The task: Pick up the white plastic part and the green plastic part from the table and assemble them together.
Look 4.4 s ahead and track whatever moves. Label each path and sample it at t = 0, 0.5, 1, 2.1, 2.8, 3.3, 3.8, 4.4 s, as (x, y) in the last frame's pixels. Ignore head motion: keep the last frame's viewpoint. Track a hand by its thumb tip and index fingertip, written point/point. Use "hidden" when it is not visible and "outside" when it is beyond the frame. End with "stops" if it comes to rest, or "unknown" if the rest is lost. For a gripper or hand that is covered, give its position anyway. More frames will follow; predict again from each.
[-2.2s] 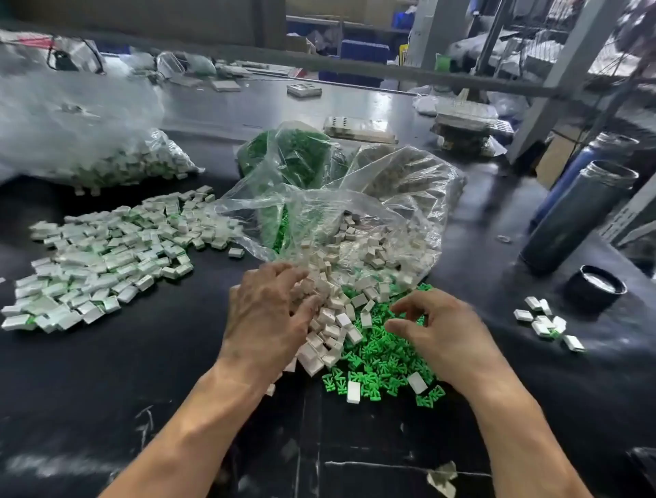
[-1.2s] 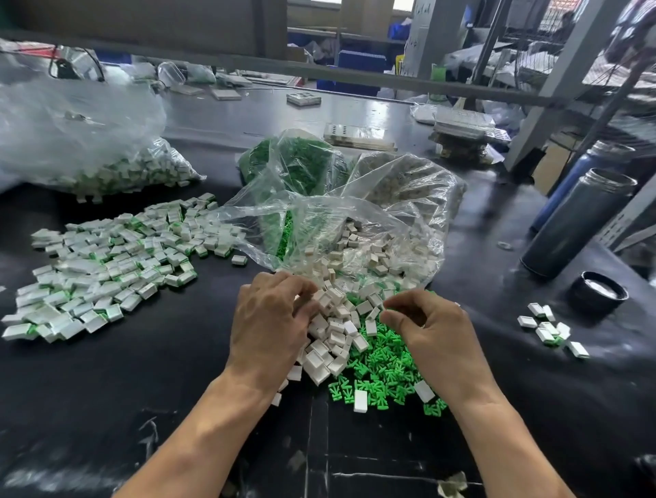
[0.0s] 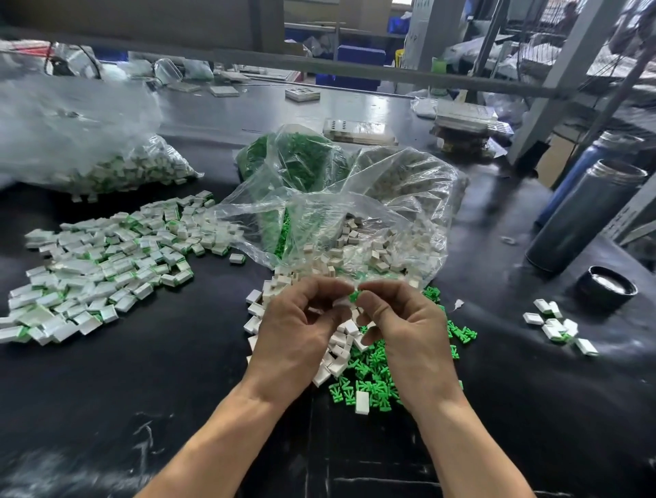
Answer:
green plastic clip: (355, 297) (350, 300) (347, 299) (352, 300) (346, 300) (346, 302) (347, 300) (345, 308)
left hand: (348, 310)/(352, 289) (345, 308)/(352, 291) (346, 304)/(347, 291) (350, 309)/(351, 294) (341, 305)/(342, 294) (342, 309)/(342, 298) (345, 310)/(343, 299) (336, 317)/(345, 307)
right hand: (360, 297)/(359, 293) (355, 302)/(352, 299) (349, 304)/(348, 299) (355, 302)/(351, 295) (348, 307)/(348, 300) (349, 307)/(346, 306) (351, 309)/(347, 307) (350, 315)/(344, 314)

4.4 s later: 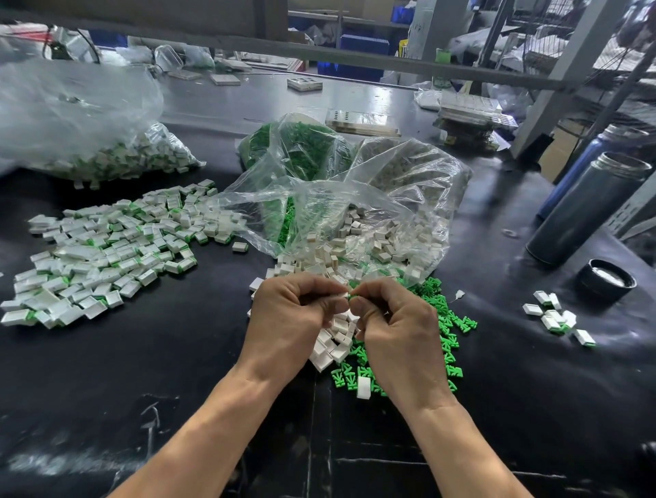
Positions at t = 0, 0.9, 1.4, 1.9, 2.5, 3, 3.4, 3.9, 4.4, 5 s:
white plastic housing: (341, 296) (340, 280) (348, 286) (363, 294) (373, 297) (372, 299) hidden hidden hidden hidden
green plastic clip: (348, 296) (350, 281) (358, 286) (373, 293) (381, 296) (380, 298) (381, 295) (380, 292) hidden hidden
left hand: (340, 305)/(349, 294) (343, 287)/(342, 278) (354, 293)/(352, 286) (377, 300)/(369, 299) (384, 304)/(379, 302) (380, 305)/(376, 303) (383, 302)/(381, 300) (384, 299)/(382, 296) stops
right hand: (353, 303)/(348, 302) (368, 275)/(344, 292) (363, 274)/(332, 307) (377, 276)/(321, 305) (382, 283)/(329, 305) (385, 283)/(341, 300) (385, 286)/(348, 285) (387, 283)/(345, 282) (389, 283)/(344, 277) (390, 283)/(348, 275)

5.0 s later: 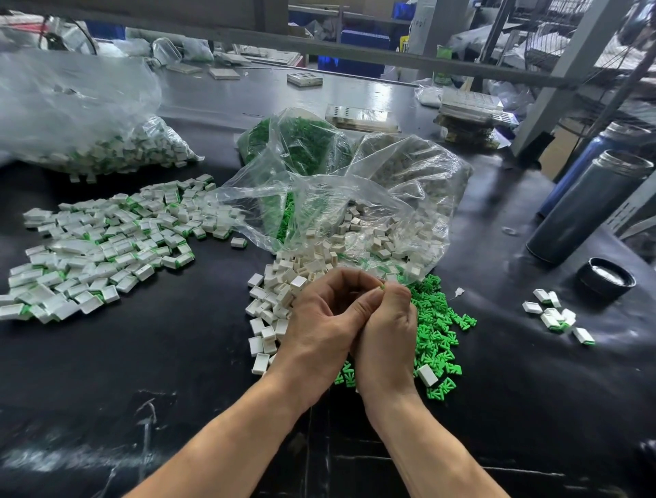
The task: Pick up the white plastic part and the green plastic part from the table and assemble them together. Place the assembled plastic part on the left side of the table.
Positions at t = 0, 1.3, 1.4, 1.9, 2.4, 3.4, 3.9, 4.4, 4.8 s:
left hand: (383, 295)/(382, 290) (359, 278)/(355, 272) (354, 277)/(351, 272) (352, 283)/(347, 273) (287, 259)/(278, 251) (251, 268)/(253, 263) (260, 274)/(261, 271) (264, 272)/(261, 268) (276, 257)/(275, 244)
right hand: (390, 279)/(348, 271) (392, 254)/(342, 289) (383, 256)/(356, 277) (360, 274)/(355, 282) (379, 275)/(376, 285) (383, 309)/(390, 305) (381, 306)/(393, 298) (392, 298)/(395, 306) (395, 297)/(394, 297)

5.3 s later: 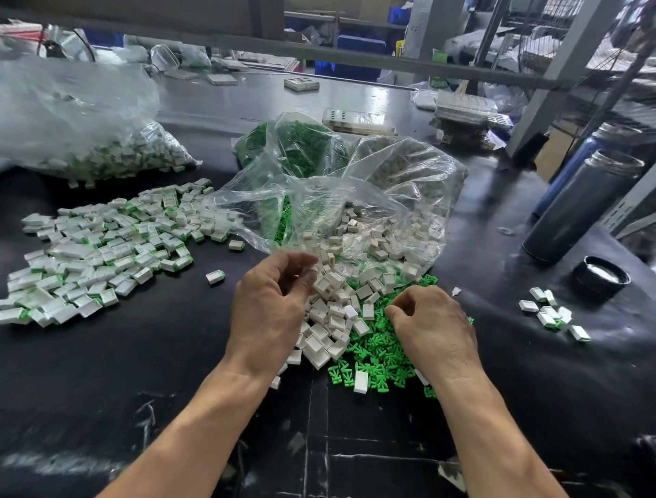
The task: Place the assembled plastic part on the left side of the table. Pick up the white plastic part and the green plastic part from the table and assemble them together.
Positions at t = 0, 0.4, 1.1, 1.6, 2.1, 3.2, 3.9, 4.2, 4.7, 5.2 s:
white plastic housing: hidden hidden (330, 284) (330, 281) (329, 270) (343, 276) (339, 288) (337, 289) (337, 291) (338, 285)
left hand: (315, 275)/(318, 259) (322, 279)/(329, 262) (338, 294)/(338, 270) (339, 288)/(341, 267) (334, 273)/(329, 277) (343, 283)/(337, 278) (340, 296)/(345, 289) (333, 299)/(343, 289) (333, 299)/(343, 291) (336, 292)/(343, 288)
right hand: (388, 301)/(393, 310) (387, 300)/(397, 311) (370, 290)/(373, 287) (357, 287)/(356, 285) (356, 283)/(353, 284) (358, 280)/(359, 282) (355, 294)/(351, 293) (354, 297)/(348, 292) (353, 297)/(347, 292) (353, 289)/(353, 287)

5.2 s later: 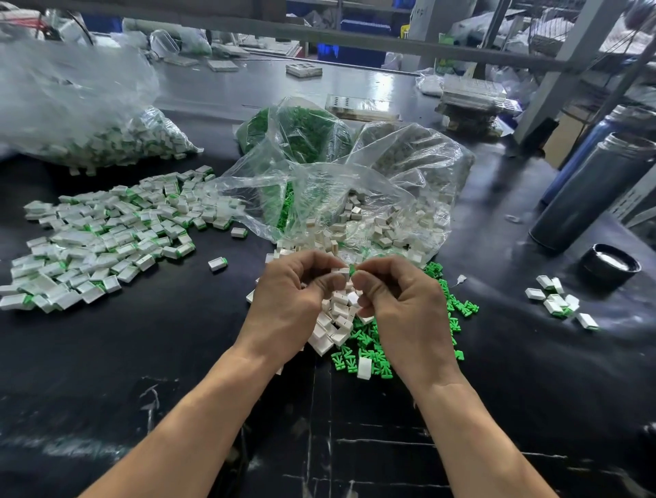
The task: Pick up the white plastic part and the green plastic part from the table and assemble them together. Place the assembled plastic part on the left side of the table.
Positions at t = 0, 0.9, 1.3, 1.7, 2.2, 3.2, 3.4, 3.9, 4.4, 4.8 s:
white plastic housing: (341, 271) (342, 271) (351, 268) (375, 277) (371, 280) (370, 278) (369, 276) (345, 263) hidden hidden
green plastic clip: (353, 270) (352, 270) (366, 270) (386, 275) (381, 279) (378, 273) (378, 272) (352, 260) hidden hidden
left hand: (339, 277)/(346, 274) (342, 279)/(347, 273) (356, 274)/(358, 268) (381, 286)/(377, 276) (377, 286)/(372, 279) (380, 282)/(377, 281) (378, 280)/(376, 278) (356, 267)/(350, 262) (298, 250)/(291, 238) (233, 260)/(227, 257)
right hand: (356, 275)/(356, 272) (355, 279)/(351, 282) (386, 249)/(338, 291) (389, 254)/(357, 299) (383, 256)/(355, 295) (378, 265)/(348, 287) (377, 260)/(347, 286) (358, 257)/(354, 266) (375, 256)/(367, 275) (378, 268)/(376, 283)

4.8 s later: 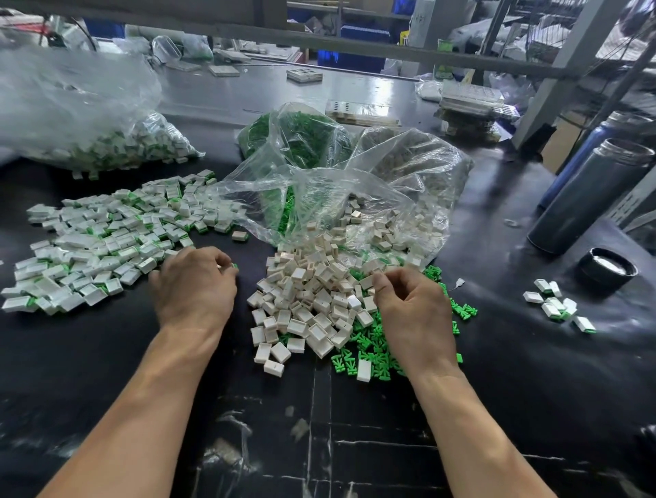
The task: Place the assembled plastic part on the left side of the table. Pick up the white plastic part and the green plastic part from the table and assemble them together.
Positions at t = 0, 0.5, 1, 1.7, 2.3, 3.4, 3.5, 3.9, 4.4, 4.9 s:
white plastic housing: hidden hidden hidden (349, 268) (319, 257) (347, 271) (348, 272) (346, 276) (346, 274) (342, 270)
green plastic clip: hidden hidden hidden hidden hidden (369, 271) (361, 271) (357, 273) stops
left hand: (234, 263)/(228, 260) (273, 251)/(267, 252) (333, 272)/(335, 267) (348, 277)/(353, 257) (317, 254)/(330, 252) (345, 279)/(349, 265) (347, 280)/(352, 265) (346, 283)/(355, 268) (344, 282)/(351, 267) (343, 278)/(347, 263)
right hand: (378, 271)/(375, 287) (360, 301)/(374, 309) (353, 280)/(361, 275) (347, 279)/(352, 267) (391, 285)/(398, 287) (375, 269)/(380, 267) (367, 273)/(373, 267) (360, 272)/(366, 265) (357, 275)/(365, 268) (355, 277)/(355, 275)

